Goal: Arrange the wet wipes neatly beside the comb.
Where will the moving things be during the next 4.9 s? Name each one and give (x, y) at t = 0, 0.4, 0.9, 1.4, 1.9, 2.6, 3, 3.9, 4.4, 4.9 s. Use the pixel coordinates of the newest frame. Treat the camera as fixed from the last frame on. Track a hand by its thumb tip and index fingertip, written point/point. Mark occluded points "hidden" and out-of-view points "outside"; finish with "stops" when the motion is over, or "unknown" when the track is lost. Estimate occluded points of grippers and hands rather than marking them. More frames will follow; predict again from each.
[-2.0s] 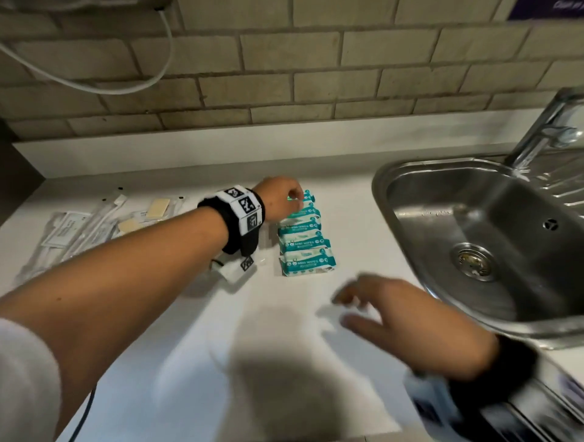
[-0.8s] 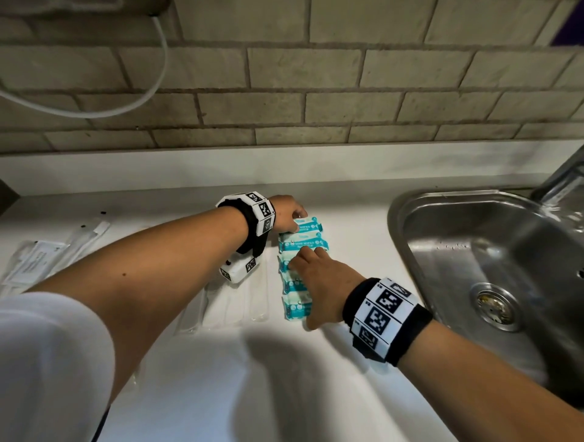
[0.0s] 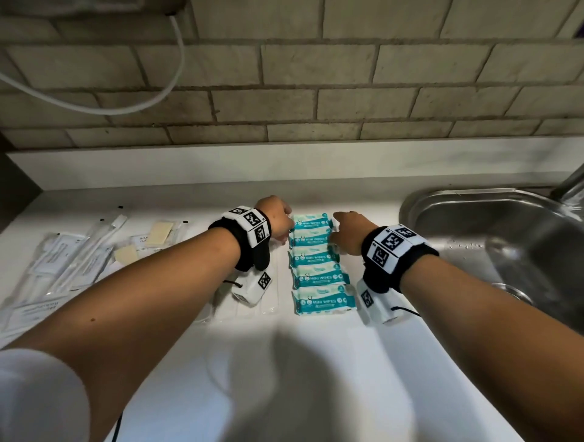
left hand: (291, 224)/(289, 213) (295, 228)/(293, 219) (297, 257)/(291, 245) (303, 279)/(297, 261) (245, 271)/(250, 261) (179, 320)/(187, 292) (182, 320)/(188, 291) (203, 319)/(203, 297) (244, 308)/(243, 289) (260, 311)/(252, 293)
right hand: (333, 234)/(335, 223) (330, 234)/(325, 229) (324, 275)/(326, 245) (327, 289)/(321, 269) (281, 294)/(284, 266) (193, 312)/(204, 289) (198, 310)/(203, 284) (219, 302)/(223, 292) (272, 294)/(269, 278) (280, 297)/(278, 288)

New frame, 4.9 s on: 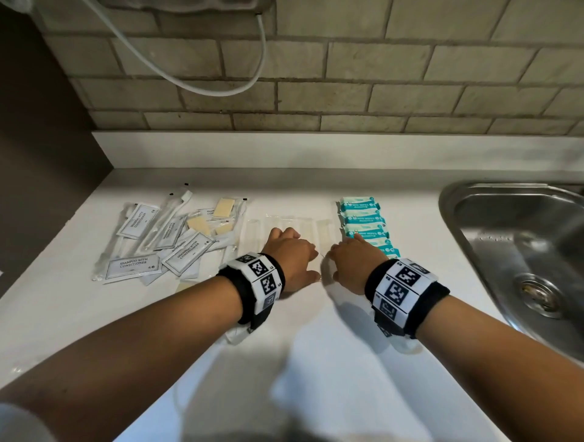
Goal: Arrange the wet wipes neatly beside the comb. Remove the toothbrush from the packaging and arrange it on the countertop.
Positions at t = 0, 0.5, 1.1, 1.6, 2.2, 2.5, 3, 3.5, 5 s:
wrapped white toothbrush: (164, 221) (164, 221) (164, 221) (164, 221) (164, 212) (149, 207) (122, 198) (123, 254) (95, 200)
wrapped white toothbrush: (239, 223) (239, 223) (239, 223) (239, 223) (238, 223) (216, 197) (129, 271) (133, 285) (141, 196)
wrapped white toothbrush: hidden hidden hidden hidden (105, 341) (105, 341) (105, 341) (118, 305) (120, 198)
left hand: (321, 276)/(310, 262) (321, 277)/(311, 262) (312, 258)/(309, 236) (190, 230)/(181, 215) (165, 211)/(156, 214) (141, 204)/(150, 203) (107, 196)/(117, 188) (139, 273)/(126, 245) (103, 202)/(116, 197)
right hand: (338, 265)/(334, 258) (338, 266)/(331, 266) (321, 259)/(322, 251) (237, 228)/(243, 224) (234, 209)/(239, 199) (217, 192)/(228, 178) (121, 281)/(140, 279) (147, 298)/(153, 274) (124, 173)/(131, 186)

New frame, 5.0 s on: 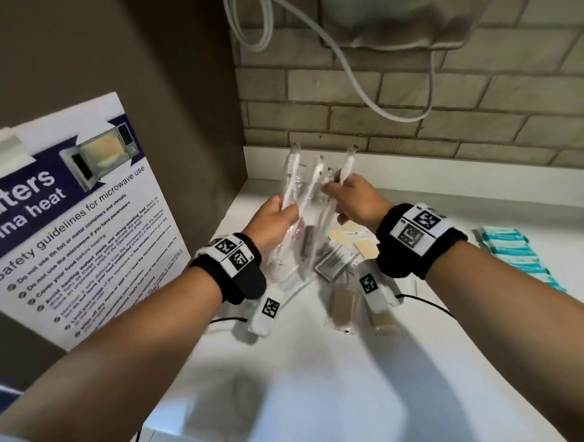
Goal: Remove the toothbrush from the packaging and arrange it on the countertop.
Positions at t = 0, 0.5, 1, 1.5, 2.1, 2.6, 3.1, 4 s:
wrapped white toothbrush: (287, 205) (314, 229) (311, 227) (273, 214) (251, 213) (233, 216) (319, 241) (344, 256)
wrapped white toothbrush: (332, 205) (330, 222) (328, 217) (288, 200) (262, 192) (240, 195) (334, 227) (418, 262)
wrapped white toothbrush: (306, 205) (320, 227) (317, 226) (280, 213) (259, 211) (241, 213) (324, 239) (344, 252)
wrapped cream soap bar: (381, 316) (381, 316) (381, 316) (301, 299) stops
wrapped cream soap bar: (351, 223) (351, 223) (351, 223) (351, 223) (303, 231) (258, 238) (270, 231) (270, 231)
wrapped cream soap bar: (340, 238) (340, 238) (340, 238) (295, 234) (270, 240) stops
white shampoo sachet: (335, 262) (335, 262) (335, 261) (273, 267) (259, 258) stops
left hand: (298, 208)/(301, 204) (328, 238)/(310, 217) (326, 241)/(313, 218) (294, 221)/(280, 207) (272, 222)/(258, 213) (251, 224)/(240, 211) (337, 245)/(326, 236) (355, 263)/(332, 253)
right hand: (323, 184)/(326, 196) (353, 235)/(357, 217) (363, 294)/(357, 260) (289, 290)/(293, 264) (296, 250)/(309, 241) (265, 250)/(260, 233) (337, 231)/(341, 233) (375, 275)/(375, 275)

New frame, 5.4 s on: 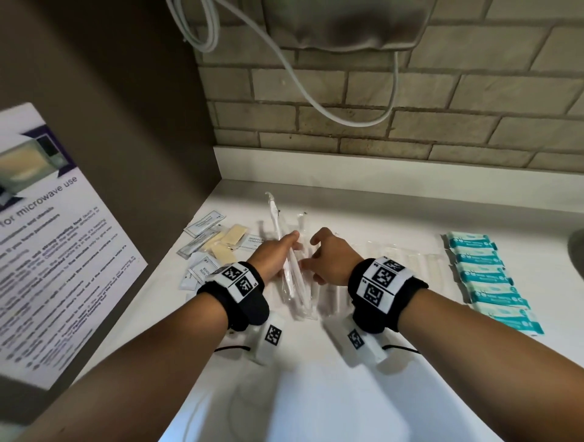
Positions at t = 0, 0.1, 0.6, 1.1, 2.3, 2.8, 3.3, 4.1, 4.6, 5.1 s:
wrapped white toothbrush: (286, 251) (281, 256) (287, 264) (280, 262) (286, 264) (279, 236) stops
wrapped white toothbrush: (330, 293) (330, 293) (330, 293) (330, 293) (330, 293) (331, 280) (331, 269) (338, 245) (340, 257) (330, 271)
left hand: (299, 232)/(305, 250) (296, 245)/(294, 258) (299, 254)/(288, 259) (284, 255)/(279, 251) (289, 247)/(290, 256) (285, 254)/(283, 256) (285, 253)/(279, 242) (328, 295)/(333, 263) (325, 296)/(330, 262) (322, 295)/(326, 261)
right hand: (301, 261)/(312, 245) (298, 269)/(312, 253) (299, 273)/(308, 255) (289, 275)/(299, 260) (293, 277)/(294, 260) (305, 264)/(308, 252) (338, 270)/(339, 266) (350, 244)/(351, 233) (347, 245)/(348, 250) (334, 267)/(340, 263)

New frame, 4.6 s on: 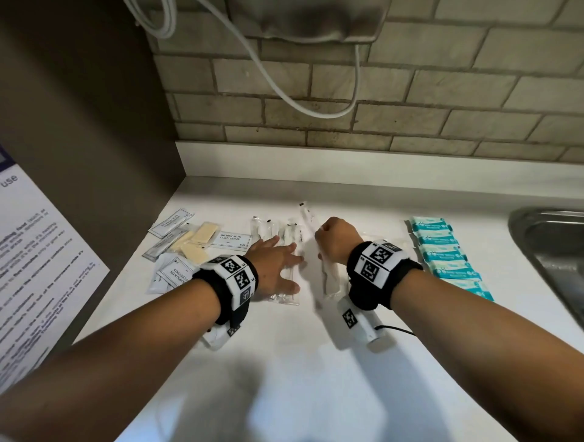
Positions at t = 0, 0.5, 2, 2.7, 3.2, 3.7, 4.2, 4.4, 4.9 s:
wrapped white toothbrush: (318, 244) (308, 261) (311, 260) (312, 258) (307, 236) stops
left hand: (302, 286)/(305, 253) (299, 285)/(301, 253) (307, 285)/(302, 247) (309, 282)/(304, 243) (294, 279)/(289, 244) (295, 278)/(291, 244) (268, 266)/(264, 237) (265, 275)/(261, 243) (263, 275)/(261, 243)
right hand: (321, 235)/(321, 240) (309, 257)/(315, 253) (305, 287)/(312, 257) (304, 281)/(312, 256) (296, 288)/(296, 263) (298, 284)/(299, 263) (271, 278)/(274, 254) (264, 281)/(268, 263) (266, 280)/(271, 270)

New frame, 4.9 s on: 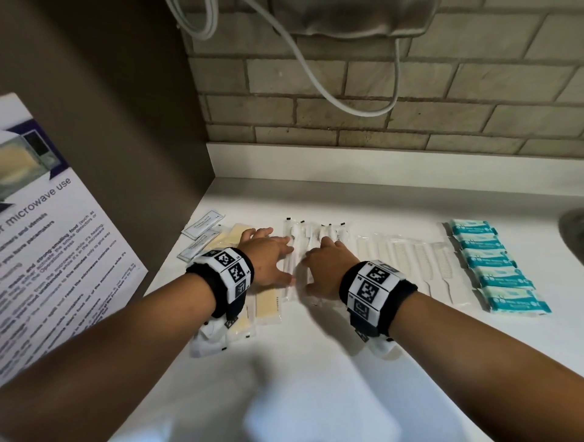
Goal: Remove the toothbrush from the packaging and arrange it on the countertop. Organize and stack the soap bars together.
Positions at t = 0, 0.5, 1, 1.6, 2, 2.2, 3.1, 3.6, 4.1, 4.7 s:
wrapped cream soap bar: (267, 303) (267, 303) (266, 296) (261, 295) (253, 229) (242, 242) (199, 215) (192, 219) (191, 217) (187, 216)
wrapped cream soap bar: (240, 320) (240, 320) (242, 309) (236, 300) (217, 236) (219, 227) (198, 216) (192, 220) (191, 218) (187, 217)
wrapped cream soap bar: (228, 254) (228, 254) (228, 254) hidden hidden hidden (218, 254) (223, 251) (213, 253) (211, 251)
left hand: (298, 278)/(294, 245) (293, 272)/(291, 241) (238, 322)/(243, 292) (234, 319)/(232, 287) (206, 227)/(213, 213) (204, 225)/(211, 216) (181, 213)/(188, 200) (177, 217)/(183, 205) (175, 216)/(181, 203) (172, 214)/(178, 201)
right hand: (301, 284)/(306, 273) (302, 281)/(303, 267) (262, 312)/(264, 291) (265, 292)/(258, 280) (264, 222)/(254, 212) (252, 233)/(242, 226) (229, 280)/(223, 280) (234, 256)/(229, 245) (217, 261)/(213, 236) (216, 244)/(210, 246)

